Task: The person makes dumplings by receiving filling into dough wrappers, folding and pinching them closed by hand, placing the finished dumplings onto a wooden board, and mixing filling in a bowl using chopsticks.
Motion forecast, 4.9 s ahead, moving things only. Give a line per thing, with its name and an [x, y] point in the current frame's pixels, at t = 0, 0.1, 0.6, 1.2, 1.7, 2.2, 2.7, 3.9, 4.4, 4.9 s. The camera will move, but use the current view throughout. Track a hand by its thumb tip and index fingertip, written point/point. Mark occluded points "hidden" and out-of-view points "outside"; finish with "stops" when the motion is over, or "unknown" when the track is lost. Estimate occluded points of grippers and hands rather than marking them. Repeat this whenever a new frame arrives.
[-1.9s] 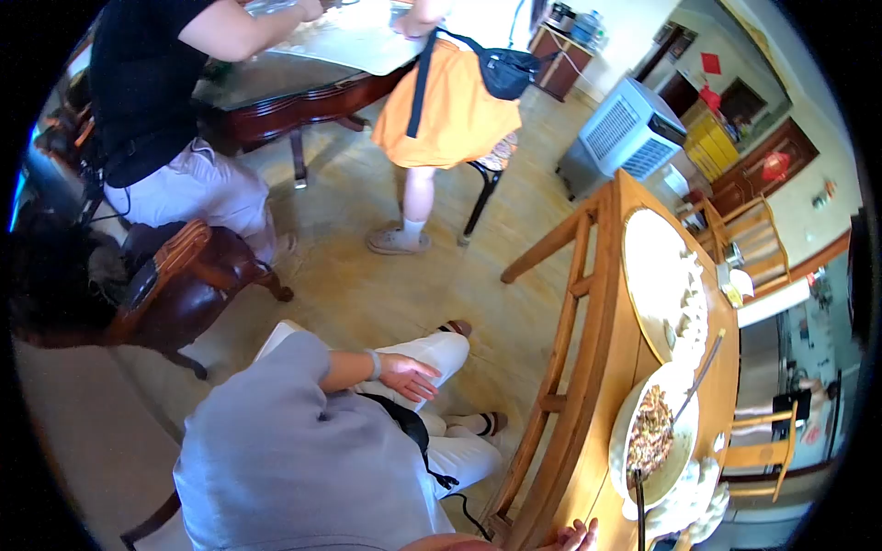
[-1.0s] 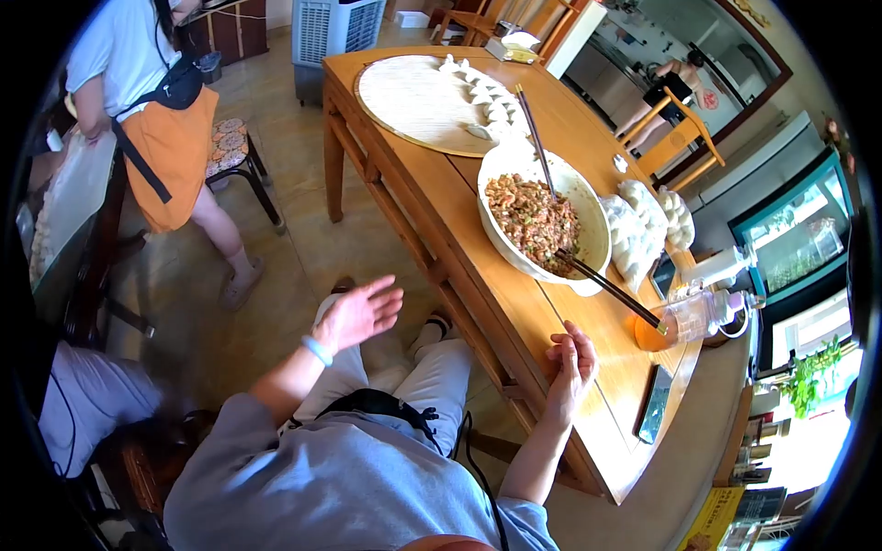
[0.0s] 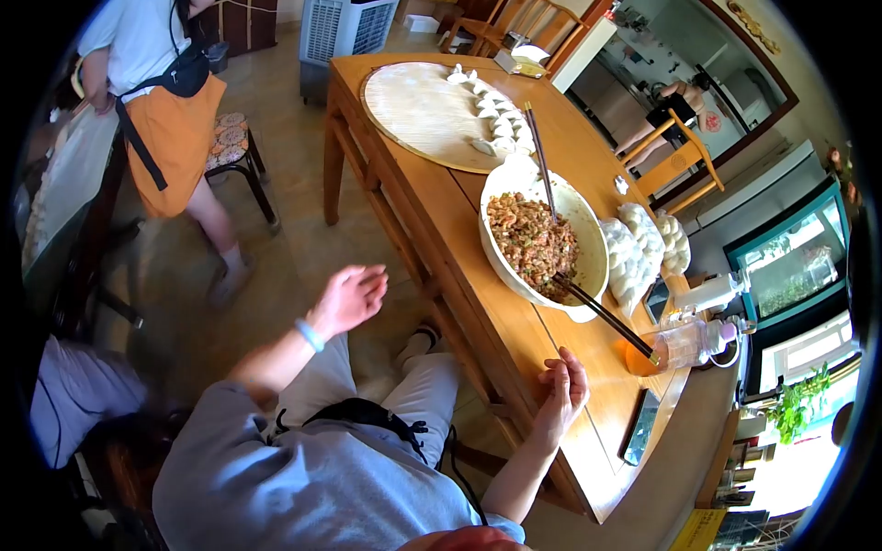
left hand: [359, 270]/[381, 271] [340, 307]/[357, 309] [325, 339]/[343, 341] [328, 340]/[345, 341] [333, 342]/[347, 342] stops

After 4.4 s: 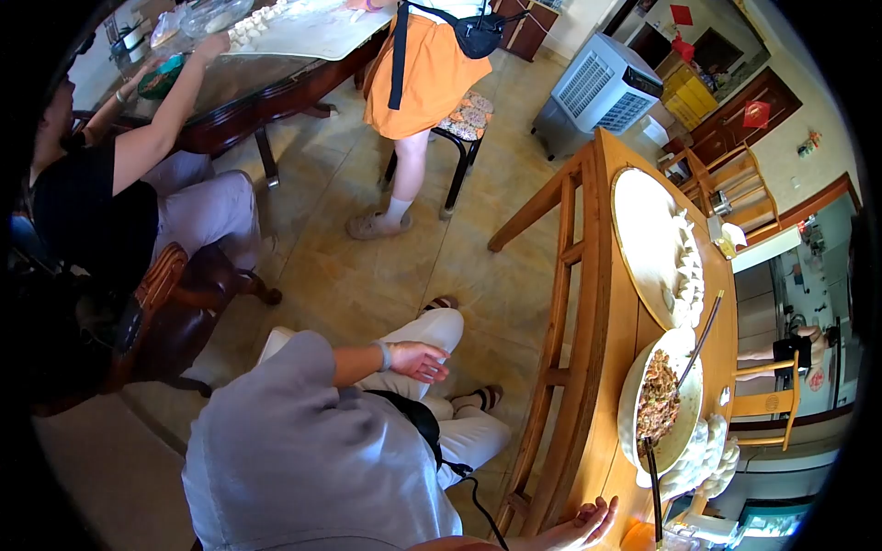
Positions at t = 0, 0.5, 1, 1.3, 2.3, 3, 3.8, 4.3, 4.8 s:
pair of dark wooden chopsticks: [655, 490] [655, 490] [655, 490] [667, 479] [687, 475] [688, 449] [679, 431] [695, 397] [692, 405]
left hand: [442, 356]/[448, 359] [442, 356]/[449, 358] [609, 343]/[615, 340] [672, 336]/[674, 334] [668, 344]/[678, 337] unknown

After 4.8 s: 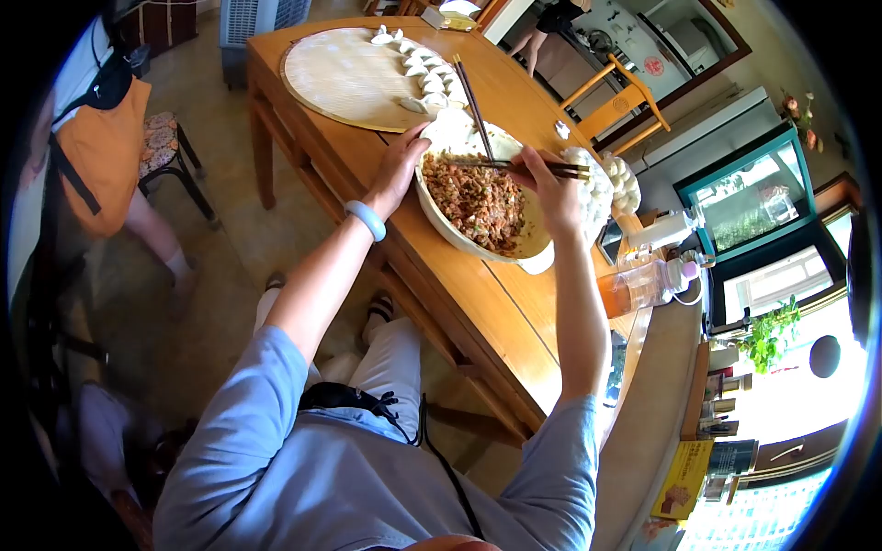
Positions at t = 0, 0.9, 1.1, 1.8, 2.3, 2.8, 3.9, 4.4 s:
pair of dark wooden chopsticks: [517, 167] [518, 162] [541, 170] [522, 171] [544, 176] [566, 186] [571, 234] [553, 213]
right hand: [533, 151]/[522, 157] [540, 148]/[530, 151] [552, 148]/[539, 153] [537, 155]/[524, 158] [548, 156]/[536, 160] [581, 171]/[567, 172] [591, 214]/[575, 221] [573, 197]/[559, 201]

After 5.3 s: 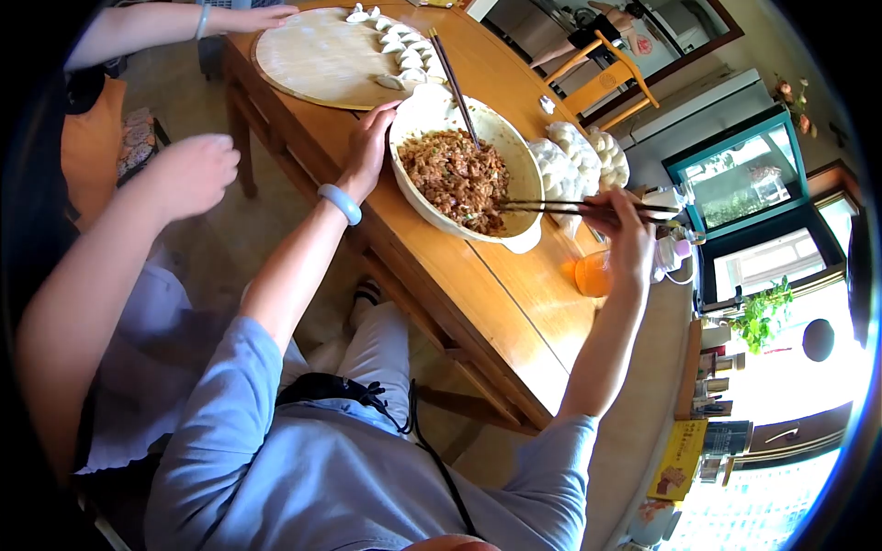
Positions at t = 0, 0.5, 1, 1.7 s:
pair of dark wooden chopsticks: [586, 208] [530, 158] [573, 214] [538, 172]
right hand: [611, 189]/[592, 196] [552, 144]/[535, 149] [599, 191]/[582, 199] [568, 152]/[551, 160]

